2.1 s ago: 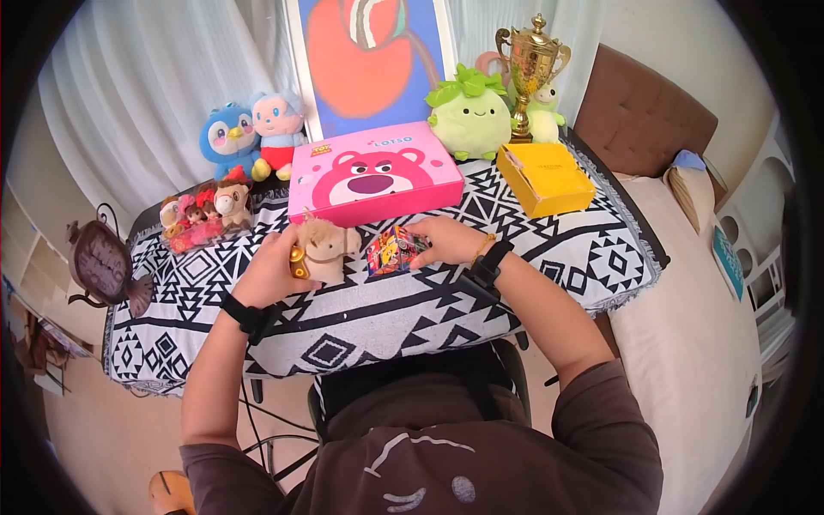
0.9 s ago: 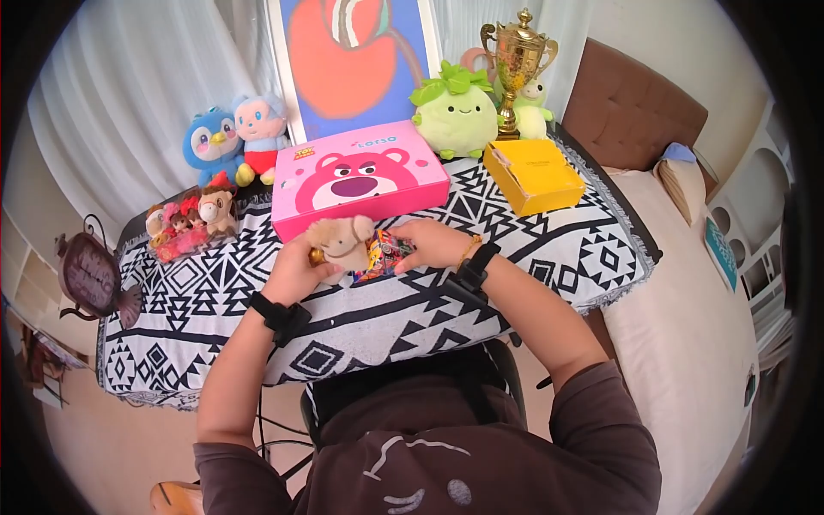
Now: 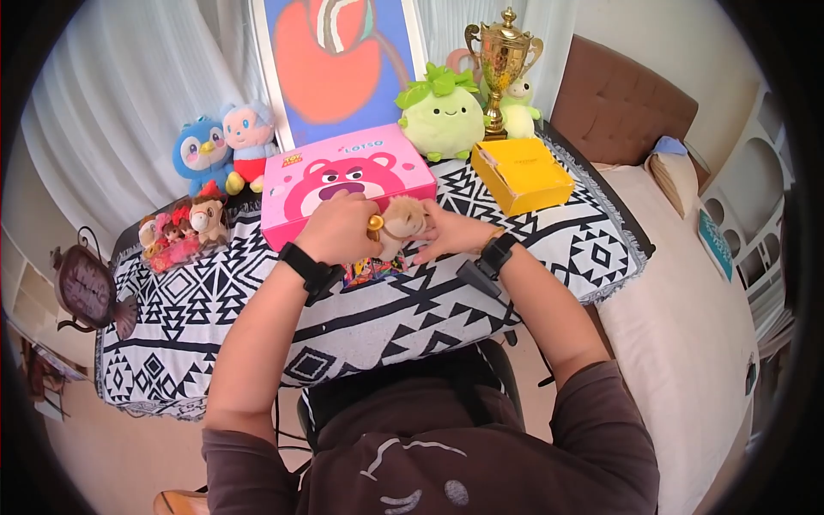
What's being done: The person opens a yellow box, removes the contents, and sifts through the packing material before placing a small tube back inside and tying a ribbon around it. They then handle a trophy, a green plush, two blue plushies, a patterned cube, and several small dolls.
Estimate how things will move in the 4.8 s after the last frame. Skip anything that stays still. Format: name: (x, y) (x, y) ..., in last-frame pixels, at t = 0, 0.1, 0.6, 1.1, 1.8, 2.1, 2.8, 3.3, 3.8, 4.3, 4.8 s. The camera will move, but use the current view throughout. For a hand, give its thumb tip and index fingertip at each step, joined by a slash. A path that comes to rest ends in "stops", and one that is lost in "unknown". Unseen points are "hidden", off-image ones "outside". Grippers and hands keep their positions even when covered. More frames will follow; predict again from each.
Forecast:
beige horse plush with gold saddle: (397, 225) (405, 226) (387, 240) (398, 244) (425, 229) (411, 236) (338, 238) (348, 231) (343, 235) (339, 248) (331, 268)
left hand: (375, 246)/(368, 221) (379, 248)/(373, 225) (375, 281)/(365, 227) (375, 282)/(362, 248) (375, 283)/(359, 246) (372, 288)/(361, 247) (330, 267)/(325, 224) (347, 259)/(340, 225) (336, 261)/(333, 228) (331, 273)/(325, 223) (316, 302)/(314, 250)
right hand: (415, 261)/(404, 208) (421, 253)/(411, 191) (412, 258)/(390, 222) (426, 257)/(407, 231) (442, 237)/(427, 208) (431, 254)/(421, 216) (358, 259)/(349, 228) (376, 253)/(361, 219) (370, 254)/(358, 224) (374, 256)/(352, 222) (382, 255)/(365, 223)

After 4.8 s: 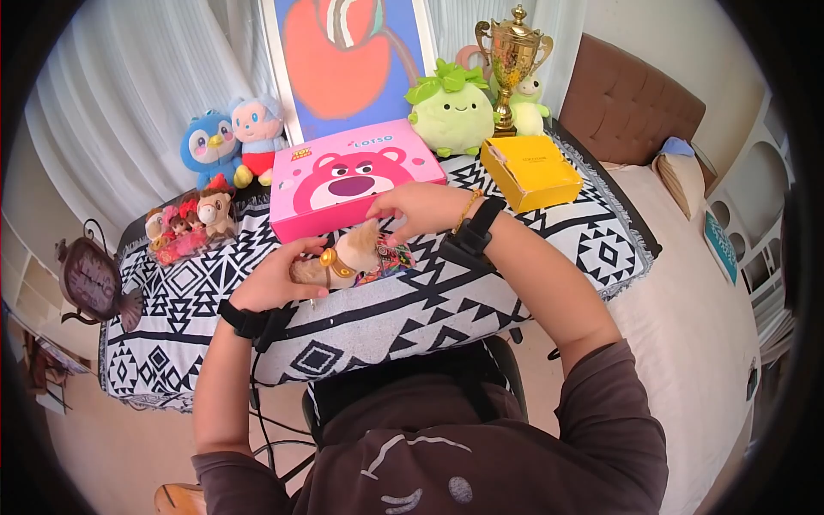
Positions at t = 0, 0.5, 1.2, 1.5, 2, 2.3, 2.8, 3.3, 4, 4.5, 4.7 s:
beige horse plush with gold saddle: (340, 261) (338, 251) (308, 244) (308, 241) (308, 233) (313, 230) (238, 208) (253, 191) stops
colorful patterned cube: (388, 261) (375, 260) (469, 151) (465, 152) (453, 170) (452, 170) (459, 170) stops
clear plastic tray: (196, 243) (196, 243) (196, 243) (196, 243) (196, 243) (196, 243) (196, 243) (196, 243) (195, 240) (179, 238) (200, 269)
tan horse plush with red pull-string pouch: (215, 211) (215, 211) (215, 211) (215, 211) (215, 211) (215, 211) (215, 211) (215, 211) (215, 211) (197, 203) (222, 239)
white horse plush with red envelope: (154, 227) (154, 227) (154, 227) (154, 227) (154, 227) (154, 227) (154, 227) (154, 227) (154, 227) (135, 224) (151, 236)
small doll in red dress: (192, 221) (192, 221) (192, 221) (192, 221) (192, 221) (192, 221) (192, 221) (192, 221) (192, 221) (170, 208) (186, 234)
small doll in pink dress: (178, 230) (178, 230) (178, 230) (178, 230) (178, 230) (178, 230) (178, 230) (178, 230) (178, 230) (153, 217) (167, 232)
left hand: (325, 295)/(324, 243) (319, 278)/(311, 245) (290, 268)/(283, 237) (289, 268)/(282, 235) (286, 262)/(280, 229) (289, 260)/(284, 226) (228, 233)/(216, 214) (268, 194)/(250, 185) (198, 246)/(196, 230) (179, 241)/(177, 225) (196, 282)/(191, 269)
right hand: (392, 248)/(375, 217) (379, 280)/(363, 242) (478, 167)/(471, 135) (474, 168)/(467, 140) (464, 178)/(448, 148) (463, 176)/(450, 153) (467, 172)/(455, 157) (442, 161)/(443, 149) (417, 191)/(413, 179) (407, 203)/(403, 192) (394, 213)/(390, 202)

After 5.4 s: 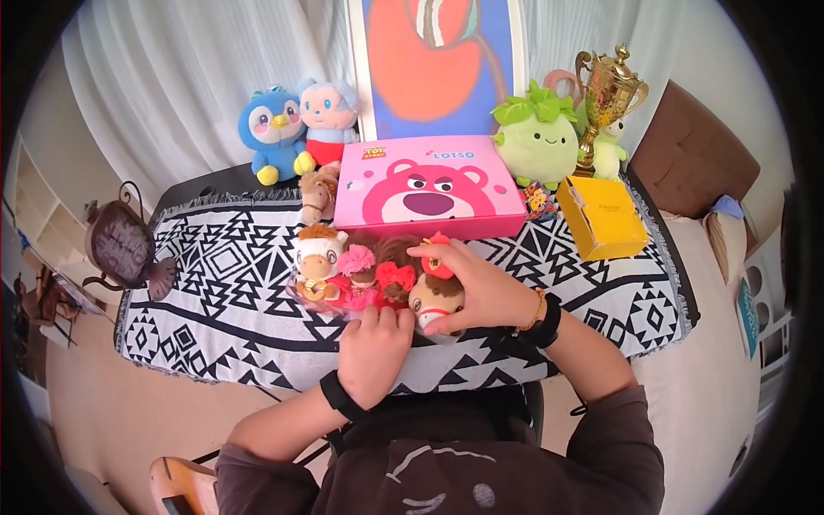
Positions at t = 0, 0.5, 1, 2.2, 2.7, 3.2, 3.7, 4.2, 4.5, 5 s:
clear plastic tray: (376, 300) (393, 294) stops
tan horse plush with red pull-string pouch: (436, 301) (466, 281) (422, 326) (424, 352) (499, 280) (519, 297) (524, 294) stops
white horse plush with red envelope: (318, 267) (324, 270) (324, 270) (324, 270) (324, 270) (322, 267) (276, 303) (277, 322) stops
small doll in red dress: (395, 286) (422, 284) (422, 284) (422, 284) (422, 284) (422, 284) (499, 265) (566, 279) (571, 288) (592, 296)
small doll in pink dress: (360, 278) (364, 270) (364, 270) (364, 270) (364, 270) (364, 270) (364, 270) (381, 283) (312, 291) (234, 317)
left hand: (396, 331)/(395, 328) (462, 304)/(422, 225) (428, 358)/(433, 290) (435, 390)/(434, 278) (422, 282)/(417, 214) (336, 264)/(321, 223) (277, 289)/(275, 262) (394, 285)/(400, 257) (304, 292)/(308, 250) (211, 293)/(214, 286)
right hand: (430, 329)/(419, 250) (466, 225)/(457, 195) (548, 157)/(541, 139) (470, 303)/(448, 227) (500, 299)/(503, 220) (491, 273)/(497, 224) (498, 249)/(497, 219) (565, 266)/(556, 241) (564, 253)/(561, 237) (504, 294)/(519, 262)

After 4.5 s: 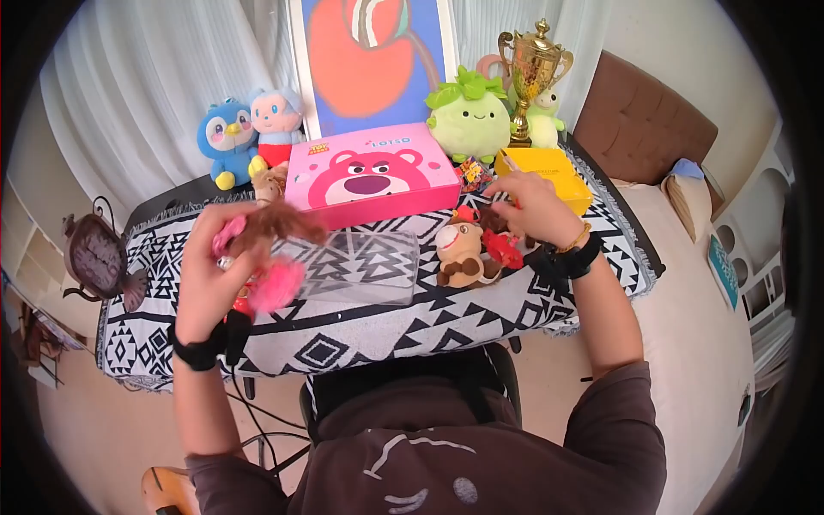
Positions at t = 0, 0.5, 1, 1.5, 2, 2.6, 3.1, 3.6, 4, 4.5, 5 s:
tan horse plush with red pull-string pouch: (462, 251) (465, 252) (442, 247) (366, 291) (372, 296) (346, 280) (362, 279) (374, 283) (375, 278) (297, 237) (266, 226)
small doll in pink dress: (259, 256) (199, 301) (204, 305) (183, 321) stops
left hand: (250, 252)/(252, 214) (177, 279)/(179, 272) (205, 293)/(194, 263) (392, 317)/(357, 233) (403, 311)/(377, 243) (358, 295)/(350, 238) (374, 282)/(364, 220) unknown
right hand: (495, 209)/(491, 194) (447, 258)/(458, 228) (432, 260)/(460, 214) (373, 291)/(373, 242) (358, 228)/(351, 210) (471, 99)/(457, 97) (373, 171)/(369, 124) (376, 133)/(373, 81) (411, 109)/(371, 91) (350, 155)/(344, 128) (298, 178)/(299, 148)

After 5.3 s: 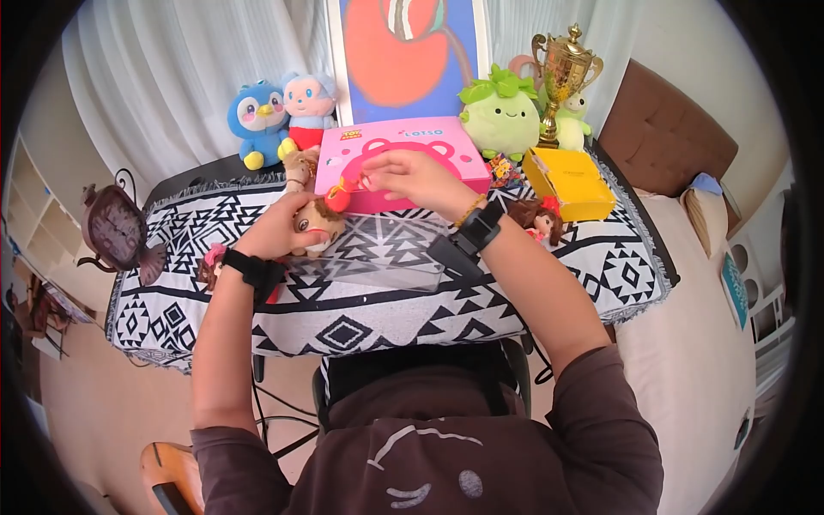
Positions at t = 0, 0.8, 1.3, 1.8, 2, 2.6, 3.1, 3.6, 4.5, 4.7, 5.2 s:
tan horse plush with red pull-string pouch: (313, 227) (328, 228) (321, 235) (307, 240) stops
small doll in red dress: (539, 224) (539, 224) (538, 232) (523, 222) (466, 219) (379, 231) (397, 260) (405, 245) (402, 231) (404, 234) (408, 251)
left hand: (323, 235)/(316, 196) (346, 224)/(331, 201) (328, 237)/(314, 217) (317, 234)/(299, 207) (313, 236)/(289, 209) (360, 236)/(344, 214) (376, 255)/(396, 246) (380, 258)/(397, 238) (366, 247)/(401, 230) (389, 270)/(405, 241) (406, 282)/(413, 251)
right hand: (372, 176)/(363, 169) (548, 189)/(536, 187) (537, 217)/(542, 205) (517, 212)/(520, 187) (469, 206)/(473, 170) (378, 208)/(405, 185) (408, 217)/(411, 198) (396, 249)/(419, 148) (405, 267)/(403, 253) (410, 270)/(410, 255) (400, 274)/(421, 202)

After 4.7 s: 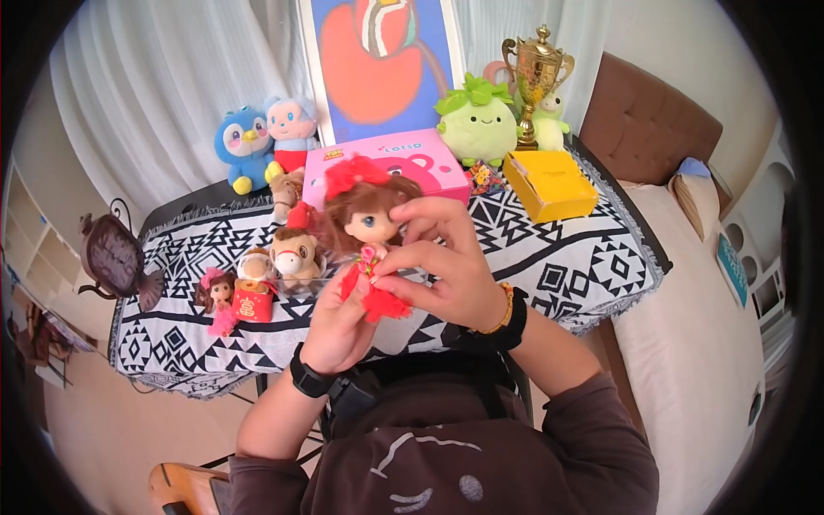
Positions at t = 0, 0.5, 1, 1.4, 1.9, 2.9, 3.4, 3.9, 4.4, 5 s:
small doll in red dress: (371, 246) (375, 261) (370, 259) (366, 249) (361, 240) (317, 229) (329, 235) (342, 251) (334, 261) (330, 262)
left hand: (368, 281)/(383, 253) (385, 291)/(391, 262) (379, 285)/(380, 261) (375, 273)/(375, 251) (378, 267)/(375, 247) (320, 247)/(322, 234) (289, 244)/(294, 235) (250, 262)/(258, 253) (251, 270)/(259, 261) (215, 276)/(214, 266)
right hand: (386, 280)/(384, 266) (377, 284)/(391, 216) (374, 238)/(358, 191) (367, 229)/(365, 178) (373, 247)/(382, 235) (312, 222)/(300, 184) (322, 229)/(330, 202) (343, 254)/(348, 223) (345, 265)/(351, 238) (343, 250)/(352, 230)

